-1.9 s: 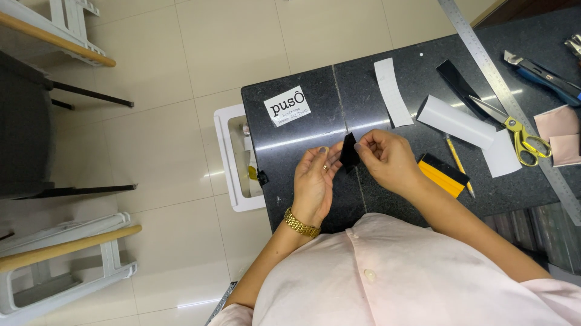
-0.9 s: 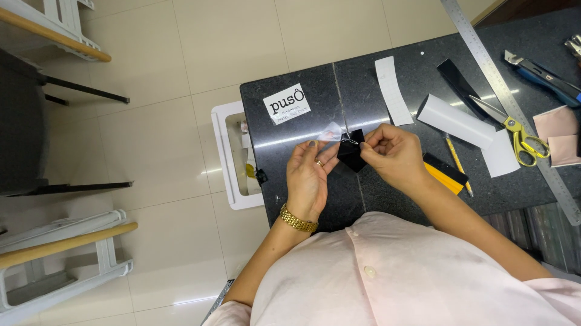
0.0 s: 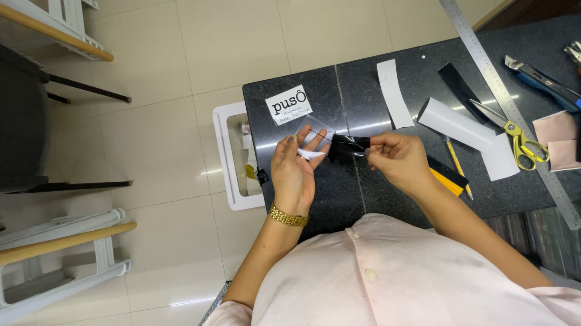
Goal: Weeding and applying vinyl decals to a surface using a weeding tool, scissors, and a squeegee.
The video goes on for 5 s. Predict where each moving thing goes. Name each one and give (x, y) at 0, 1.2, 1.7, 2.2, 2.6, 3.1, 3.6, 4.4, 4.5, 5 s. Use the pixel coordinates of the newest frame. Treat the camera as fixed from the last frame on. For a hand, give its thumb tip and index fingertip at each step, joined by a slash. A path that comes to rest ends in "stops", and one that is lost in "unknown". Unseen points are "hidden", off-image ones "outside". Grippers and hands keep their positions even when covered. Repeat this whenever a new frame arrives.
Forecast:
black vinyl decal on clear film: (334, 143) (337, 140) (345, 142) (353, 144) (350, 143) (350, 142) (350, 142) (347, 139) stops
left hand: (292, 138)/(296, 138) (279, 136)/(285, 140) (291, 144)/(304, 149) (283, 148)/(320, 147) (343, 156)/(338, 151) (338, 153)/(333, 156) (337, 153)/(331, 156) stops
right hand: (367, 157)/(364, 142) (377, 145)/(379, 141) (361, 142)/(373, 135) (355, 142)/(373, 128) (356, 146)/(375, 128) (362, 141)/(383, 123) (363, 140)/(385, 121) (356, 143)/(381, 122) stops

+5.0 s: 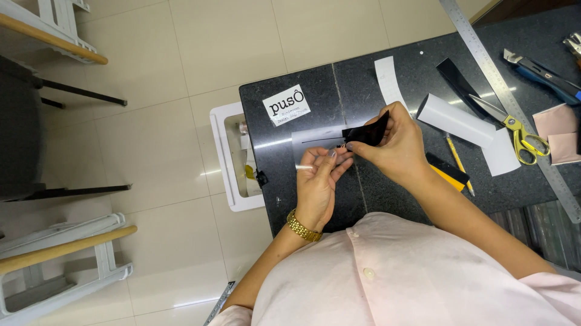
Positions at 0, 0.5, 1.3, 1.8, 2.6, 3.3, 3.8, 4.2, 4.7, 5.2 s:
black vinyl decal on clear film: (344, 139) (339, 139) (341, 150) (341, 164) (344, 146) (350, 144) (350, 142) (352, 141) (350, 142) (347, 140)
left hand: (333, 151)/(328, 153) (327, 151)/(321, 151) (290, 151)/(310, 133) (343, 147)/(347, 135) (330, 136)/(332, 118) (344, 162)/(333, 124) (345, 161)/(332, 124) (344, 162)/(331, 125) (342, 164)/(331, 125) (338, 161)/(326, 124)
right hand: (354, 144)/(380, 123) (350, 147)/(374, 126) (350, 155)/(366, 135) (354, 163)/(357, 145) (357, 162)/(370, 180) (354, 144)/(376, 125) (356, 130)/(377, 115) (354, 127)/(375, 113) (358, 128)/(374, 115) (353, 140)/(365, 120)

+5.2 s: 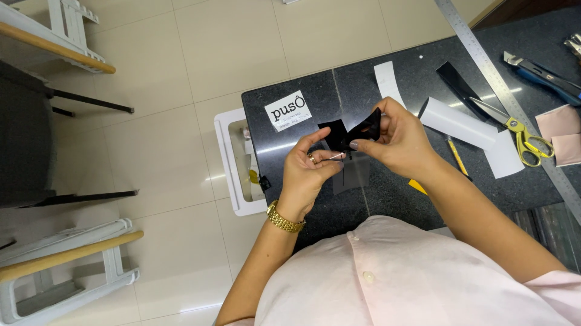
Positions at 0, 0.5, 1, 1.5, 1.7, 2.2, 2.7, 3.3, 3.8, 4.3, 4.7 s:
black vinyl decal on clear film: (348, 145) (347, 148) (346, 148) (347, 149) (347, 149) (347, 148) (347, 148) (347, 149) (349, 152) (340, 171) (342, 172)
left hand: (340, 166)/(327, 130) (342, 166)/(328, 130) (341, 166)/(326, 130) (341, 167)/(327, 131) (343, 168)/(329, 132) (343, 168)/(329, 131) (342, 167)/(328, 130) (343, 168)/(330, 130) (342, 170)/(328, 132) (333, 181)/(332, 154) (332, 186)/(333, 154)
right hand: (354, 145)/(366, 125) (352, 150)/(362, 129) (352, 152)/(358, 131) (350, 154)/(357, 133) (351, 152)/(359, 130) (352, 151)/(360, 129) (351, 152)/(358, 130) (352, 149)/(362, 128) (351, 152)/(358, 130) (354, 174)/(352, 172) (352, 190)/(353, 193)

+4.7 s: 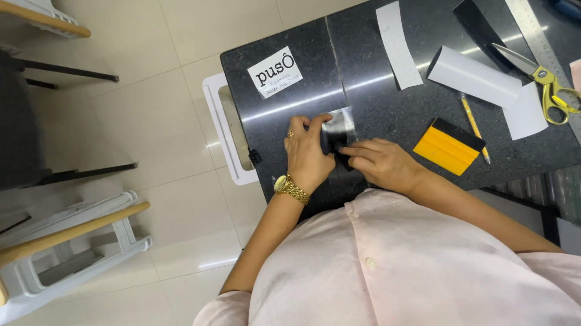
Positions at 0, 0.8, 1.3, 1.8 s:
left hand: (328, 157)/(329, 121) (331, 164)/(329, 157) (342, 164)/(335, 153) (343, 155)/(329, 164)
right hand: (350, 162)/(351, 164) (349, 160)/(341, 159) (350, 155)/(334, 149) (377, 143)/(362, 121)

